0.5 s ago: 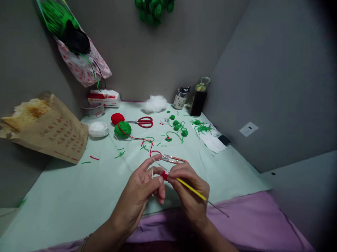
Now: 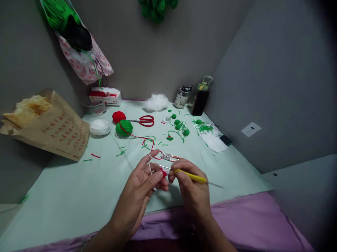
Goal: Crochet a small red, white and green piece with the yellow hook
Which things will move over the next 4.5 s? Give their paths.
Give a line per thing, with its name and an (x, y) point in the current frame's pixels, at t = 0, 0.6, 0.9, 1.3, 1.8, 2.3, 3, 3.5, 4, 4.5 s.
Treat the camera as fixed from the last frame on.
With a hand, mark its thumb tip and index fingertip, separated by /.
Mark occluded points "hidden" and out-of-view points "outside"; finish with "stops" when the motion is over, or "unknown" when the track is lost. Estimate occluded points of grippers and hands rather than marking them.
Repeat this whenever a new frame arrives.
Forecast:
yellow crochet hook: (192, 176) (192, 176) (193, 174) (195, 165) (198, 197) (196, 175) (193, 170) (198, 182) (195, 174) (200, 170)
small red and white crochet piece: (164, 174) (165, 176) (166, 174) (164, 177) (160, 175) (162, 177) (164, 175) (161, 177) (161, 177) (156, 172)
left hand: (164, 167)/(159, 150) (165, 172)/(159, 152) (168, 172)/(161, 153) (163, 170)/(161, 154) (163, 173)/(156, 153) (164, 171)/(159, 152) (165, 172)/(164, 156) (161, 172)/(159, 156) stops
right hand: (177, 170)/(172, 168) (176, 172)/(171, 173) (177, 169)/(169, 169) (186, 165)/(176, 170) (174, 185)/(163, 179) (179, 172)/(169, 173) (176, 167)/(168, 168) (178, 179)/(167, 175) (178, 172)/(168, 173) (179, 168)/(171, 169)

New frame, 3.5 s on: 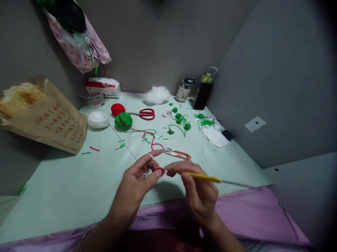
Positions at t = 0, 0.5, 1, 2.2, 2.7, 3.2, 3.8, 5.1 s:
yellow crochet hook: (203, 177) (199, 169) (204, 165) (192, 172) (194, 161) (188, 222) (149, 215) (170, 223)
small red and white crochet piece: (162, 172) (163, 171) (157, 166) (162, 172) (157, 166) (143, 210) (113, 208) (136, 212)
white yarn ball: (98, 120) (98, 120) (98, 120) (98, 120) (98, 120) (98, 120) (90, 124) (92, 142)
left hand: (163, 166)/(160, 149) (163, 166)/(161, 149) (161, 162)/(161, 151) (164, 167)/(163, 152) (160, 163)/(159, 156) (144, 193)/(143, 198) (118, 192)/(122, 196) (139, 198)/(141, 201)
right hand: (181, 173)/(170, 169) (181, 167)/(170, 167) (182, 163)/(173, 163) (175, 167)/(166, 168) (177, 160)/(170, 162) (137, 137)/(131, 136) (98, 124)/(94, 120) (105, 140)/(101, 139)

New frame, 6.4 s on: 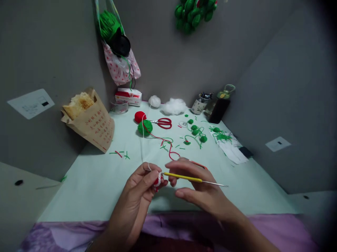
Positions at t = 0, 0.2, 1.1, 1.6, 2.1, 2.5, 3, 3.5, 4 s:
yellow crochet hook: (185, 178) (207, 185) (211, 176) (212, 177) (219, 179) (217, 210) (211, 187) (208, 180) (220, 184)
small red and white crochet piece: (158, 181) (174, 185) (178, 179) (178, 176) (177, 179) (178, 180) (180, 179) (180, 181) (178, 180)
left hand: (162, 168)/(160, 174) (178, 177)/(177, 178) (181, 180)/(176, 162) (178, 174)/(175, 163) (176, 172)/(176, 165) (181, 178)/(176, 163) (183, 177)/(178, 161) (182, 176)/(178, 161) (179, 176)/(176, 161)
right hand: (172, 184)/(165, 166) (195, 183)/(183, 177) (194, 173)/(188, 173) (194, 173)/(189, 172) (202, 177)/(193, 178) (189, 191)/(181, 183) (188, 179)/(182, 175) (191, 174)/(185, 175) (200, 181)/(192, 179)

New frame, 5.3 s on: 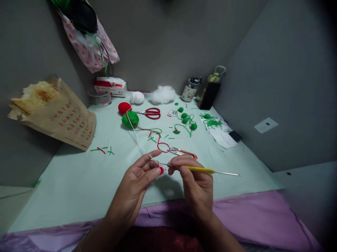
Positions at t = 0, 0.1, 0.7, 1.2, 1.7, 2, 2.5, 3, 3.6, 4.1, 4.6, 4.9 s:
yellow crochet hook: (200, 169) (202, 170) (201, 177) (194, 206) (199, 181) (208, 172) (198, 160) (195, 201) (205, 170) (203, 165) (196, 221) (210, 201)
small red and white crochet piece: (163, 170) (161, 169) (166, 173) (162, 173) (166, 174) (158, 170) (163, 174) (164, 174) (163, 174) (165, 177) (164, 175) (163, 174)
left hand: (162, 164)/(160, 150) (162, 164)/(160, 151) (167, 168)/(158, 145) (165, 170)/(157, 147) (168, 169)/(163, 151) (162, 164)/(162, 152) (166, 170)/(163, 153) (165, 169)/(164, 153) (167, 170)/(164, 153) (166, 170)/(162, 150) (168, 172)/(162, 151) (163, 168)/(158, 148)
right hand: (180, 165)/(172, 166) (181, 165)/(174, 166) (179, 169)/(172, 167) (173, 184)/(163, 175) (173, 176)/(164, 171) (184, 170)/(174, 170) (187, 162)/(178, 167) (177, 181)/(166, 174) (185, 168)/(176, 168) (190, 166)/(180, 169) (173, 190)/(166, 178) (184, 187)/(171, 179)

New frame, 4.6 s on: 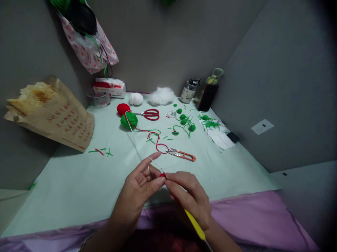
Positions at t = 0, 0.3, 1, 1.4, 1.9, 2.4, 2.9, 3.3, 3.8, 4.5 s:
yellow crochet hook: (194, 223) (208, 203) (209, 196) (207, 214) (208, 190) (195, 194) (197, 165) (207, 194) (211, 201) (209, 208)
left hand: (166, 174)/(160, 152) (161, 169)/(156, 150) (159, 168)/(157, 152) (162, 171)/(157, 153) (160, 169)/(160, 152) (162, 168)/(163, 154) (163, 171)/(162, 154) (163, 172)/(160, 155) (163, 173)/(161, 155) (164, 174)/(159, 154)
right hand: (171, 192)/(164, 180) (182, 189)/(169, 181) (182, 188)/(172, 181) (177, 193)/(166, 184) (181, 182)/(171, 176) (175, 180)/(166, 173) (182, 165)/(174, 167) (181, 185)/(169, 181) (184, 189)/(170, 184) (181, 193)/(169, 185)

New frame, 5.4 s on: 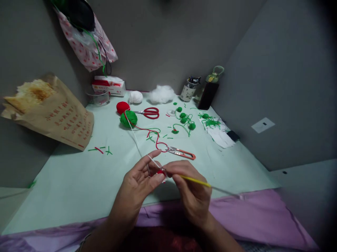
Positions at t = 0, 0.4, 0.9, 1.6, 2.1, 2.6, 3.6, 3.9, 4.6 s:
yellow crochet hook: (196, 181) (199, 174) (198, 168) (208, 197) (206, 176) (201, 196) (212, 179) (210, 181) (204, 184)
small red and white crochet piece: (162, 174) (160, 172) (167, 174) (164, 173) (164, 173) (164, 174) (162, 176) (163, 177) (167, 180)
left hand: (165, 170)/(161, 152) (162, 167)/(160, 151) (166, 168)/(160, 147) (165, 169)/(156, 146) (164, 169)/(155, 145) (166, 171)/(157, 147) (165, 169)/(164, 167) (166, 169)/(164, 169) (169, 173)/(161, 170)
right hand: (171, 176)/(163, 170) (178, 170)/(170, 170) (180, 166)/(172, 168) (180, 182)/(171, 175) (187, 172)/(177, 172) (177, 181)/(168, 174) (192, 173)/(182, 172) (190, 175)/(179, 174) (182, 178)/(172, 176)

